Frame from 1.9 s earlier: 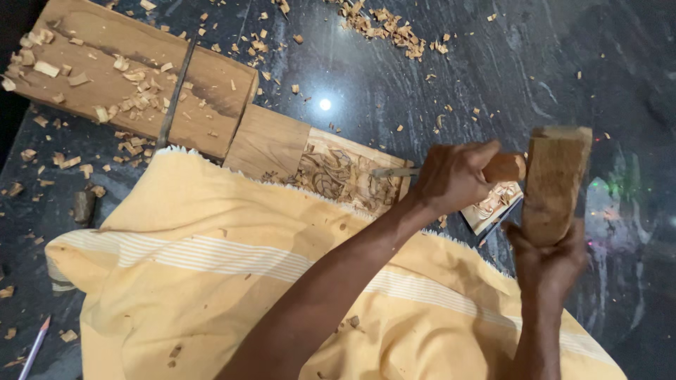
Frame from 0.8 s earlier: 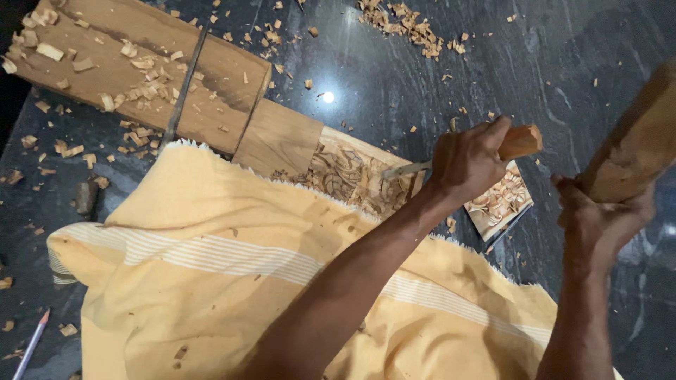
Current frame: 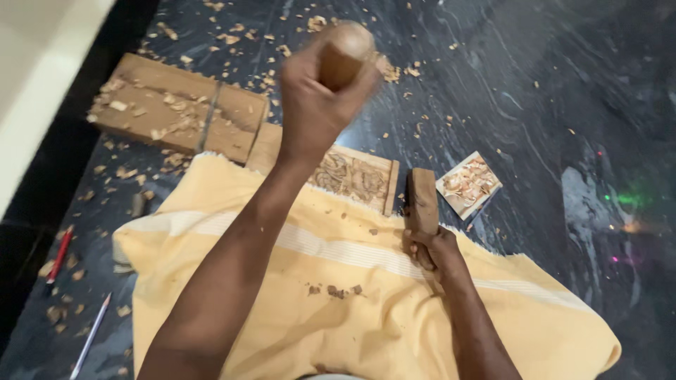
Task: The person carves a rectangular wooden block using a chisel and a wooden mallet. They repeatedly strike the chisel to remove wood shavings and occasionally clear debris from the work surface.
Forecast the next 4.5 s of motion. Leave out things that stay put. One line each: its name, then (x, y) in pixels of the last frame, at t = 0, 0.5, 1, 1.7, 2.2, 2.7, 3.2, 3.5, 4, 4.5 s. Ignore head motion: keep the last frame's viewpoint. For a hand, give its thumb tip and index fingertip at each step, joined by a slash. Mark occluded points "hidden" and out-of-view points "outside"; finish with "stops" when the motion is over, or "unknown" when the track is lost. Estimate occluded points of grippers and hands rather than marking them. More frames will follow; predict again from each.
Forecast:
large chisel with orange wooden handle: (340, 61) (244, 150) (276, 136) (288, 114) stops
wooden block mallet: (423, 206) (471, 233) (447, 239) (450, 240) (439, 230) (438, 229) (441, 228) (439, 226) (437, 225) (518, 128)
small chisel with dark wooden handle: (138, 205) (138, 205) (138, 205) (138, 205) (167, 171) (394, 146) (388, 156) (384, 154) (389, 154) (405, 164)
left hand: (385, 58)/(368, 48) (243, 163)/(230, 117) (326, 117)/(327, 91) (146, 240)/(146, 235) (177, 167)/(162, 177) (395, 156)/(396, 151) (391, 167)/(391, 162) (388, 166)/(390, 163) (390, 166)/(391, 164) (403, 174)/(403, 167)
right hand: (415, 233)/(417, 236) (454, 252)/(458, 263) (439, 265)/(436, 265) (432, 260)/(430, 256) (426, 253)/(427, 254) (425, 253)/(425, 254) (428, 251)/(428, 252) (426, 249)/(425, 250) (427, 251)/(427, 248) (506, 168)/(509, 163)

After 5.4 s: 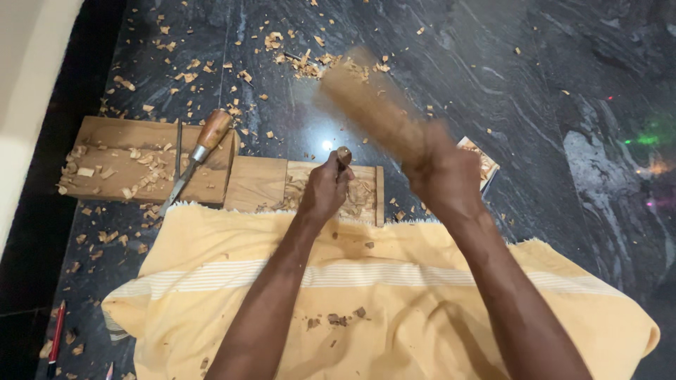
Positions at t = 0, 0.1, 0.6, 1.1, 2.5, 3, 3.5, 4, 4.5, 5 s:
wooden block mallet: (375, 111) (362, 143) (450, 181) (454, 177) (354, 152) (443, 186) (442, 182) (440, 162) (340, 113) (430, 170)
small chisel with dark wooden handle: (343, 160) (341, 163) (326, 154) (324, 156) (334, 175) (313, 160) (320, 161) (321, 161) (328, 168) (320, 162)
left hand: (346, 171)/(345, 160) (347, 168)/(346, 158) (337, 164)/(335, 159) (335, 165)/(335, 160) (346, 177)/(343, 167) (327, 164)/(324, 159) (335, 169)/(331, 165) (335, 169)/(334, 165) (340, 173)/(336, 168) (334, 168)/(332, 162)
right hand: (399, 159)/(407, 133) (406, 174)/(410, 149) (426, 224)/(448, 207) (428, 223)/(452, 203) (408, 174)/(403, 159) (416, 228)/(429, 224) (414, 225)/(428, 222) (411, 214)/(433, 202) (382, 161)/(397, 138) (418, 218)/(444, 196)

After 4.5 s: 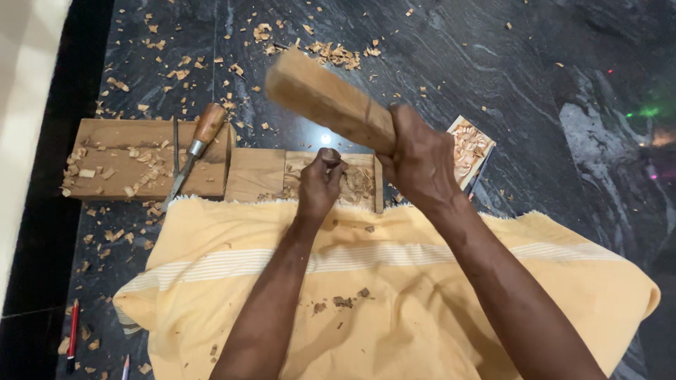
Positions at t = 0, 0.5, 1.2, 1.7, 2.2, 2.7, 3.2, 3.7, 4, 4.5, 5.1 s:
wooden block mallet: (336, 103) (432, 155) (433, 136) (428, 122) (330, 140) (405, 114) (459, 151) (449, 153) (436, 105) (365, 146) (413, 165)
small chisel with dark wooden handle: (331, 159) (322, 154) (324, 156) (323, 155) (328, 164) (334, 159) (325, 156) (327, 155) (335, 156) (343, 167) (284, 150)
left hand: (342, 164)/(338, 159) (337, 160)/(334, 153) (338, 162)/(337, 156) (339, 161)/(337, 156) (342, 161)/(341, 157) (343, 166)/(343, 160) (337, 164)/(337, 156) (341, 163)/(340, 157) (346, 165)/(345, 159) (351, 169)/(354, 168) (296, 143)/(292, 144)
right hand: (381, 148)/(395, 125) (422, 204)/(448, 181) (415, 193)/(442, 172) (404, 186)/(433, 160) (378, 125)/(380, 125) (416, 170)/(437, 144) (428, 202)/(450, 180) (422, 205)/(445, 184) (415, 168)/(443, 144) (412, 170)/(413, 151) (404, 198)/(434, 179)

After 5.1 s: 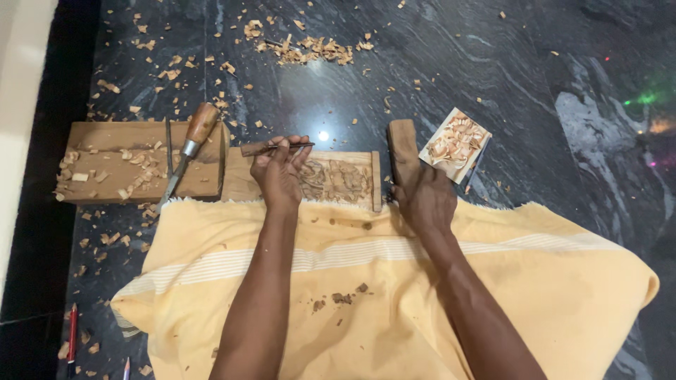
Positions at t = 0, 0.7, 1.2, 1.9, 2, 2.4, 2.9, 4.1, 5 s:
wooden block mallet: (405, 156) (404, 161) (410, 158) (339, 138) (336, 112) (446, 133) (453, 143) (458, 121) (443, 143)
small chisel with dark wooden handle: (272, 147) (308, 147) (319, 147) (332, 159) (329, 153) (304, 144) (319, 151) (339, 153) (318, 148)
left hand: (284, 139)/(280, 140) (324, 149)/(322, 145) (334, 154)/(335, 150) (341, 160)/(342, 159) (337, 160)/(338, 153) (322, 146)/(320, 140) (334, 156)/(334, 150) (344, 164)/(347, 153) (332, 156)/(331, 152)
right hand: (397, 190)/(426, 170) (397, 201)/(422, 186) (412, 200)/(412, 196) (393, 139)/(390, 127) (389, 146)/(393, 127) (425, 187)/(450, 165) (428, 192)/(449, 178) (425, 179)/(458, 162) (420, 197)/(445, 178)

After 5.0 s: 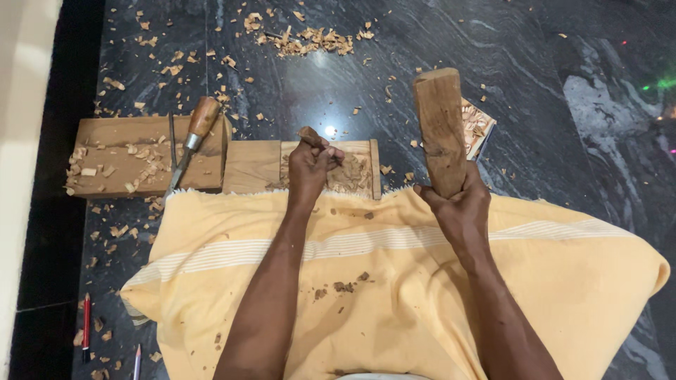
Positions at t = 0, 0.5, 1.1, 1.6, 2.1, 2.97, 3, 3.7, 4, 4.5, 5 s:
wooden block mallet: (441, 132) (433, 103) (439, 121) (442, 136) (441, 137) (434, 135) (433, 136) (325, 96) (366, 130) (440, 142) (434, 143)
small chisel with dark wooden handle: (316, 140) (322, 141) (310, 144) (315, 142) (314, 143) (312, 142) (312, 142) (324, 146) (333, 150) (319, 146) (323, 142)
right hand: (418, 187)/(444, 167) (414, 168)/(446, 145) (421, 182)/(451, 160) (423, 191)/(451, 171) (422, 192)/(448, 169) (416, 192)/(442, 167) (416, 193)/(442, 167) (384, 125)/(386, 112) (411, 158)/(416, 141) (422, 195)/(449, 174) (419, 196)/(447, 175)

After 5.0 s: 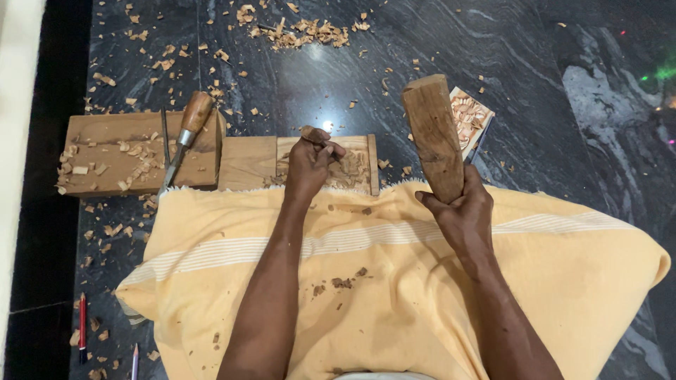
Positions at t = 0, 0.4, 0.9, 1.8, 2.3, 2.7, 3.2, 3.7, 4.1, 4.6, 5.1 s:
wooden block mallet: (434, 138) (433, 138) (432, 139) (343, 141) (356, 142) (423, 154) (426, 146) (433, 113) (331, 111) (429, 166) (418, 165)
small chisel with dark wooden handle: (319, 138) (316, 136) (318, 135) (329, 160) (328, 155) (281, 125) (316, 132) (322, 134) (330, 144) (296, 133) (315, 138)
left hand: (330, 145)/(329, 137) (328, 144)/(327, 137) (329, 143)/(331, 139) (333, 159)/(342, 153) (335, 157)/(334, 152) (300, 127)/(293, 123) (330, 139)/(324, 132) (335, 142)/(333, 138) (336, 151)/(335, 138) (311, 137)/(303, 129) (328, 144)/(326, 138)
right hand: (419, 193)/(447, 172) (419, 194)/(446, 171) (417, 196)/(445, 173) (392, 163)/(401, 135) (408, 167)/(406, 150) (406, 200)/(421, 186) (408, 198)/(423, 182) (410, 177)/(442, 152) (396, 134)/(398, 120) (412, 216)/(422, 203) (399, 213)/(409, 208)

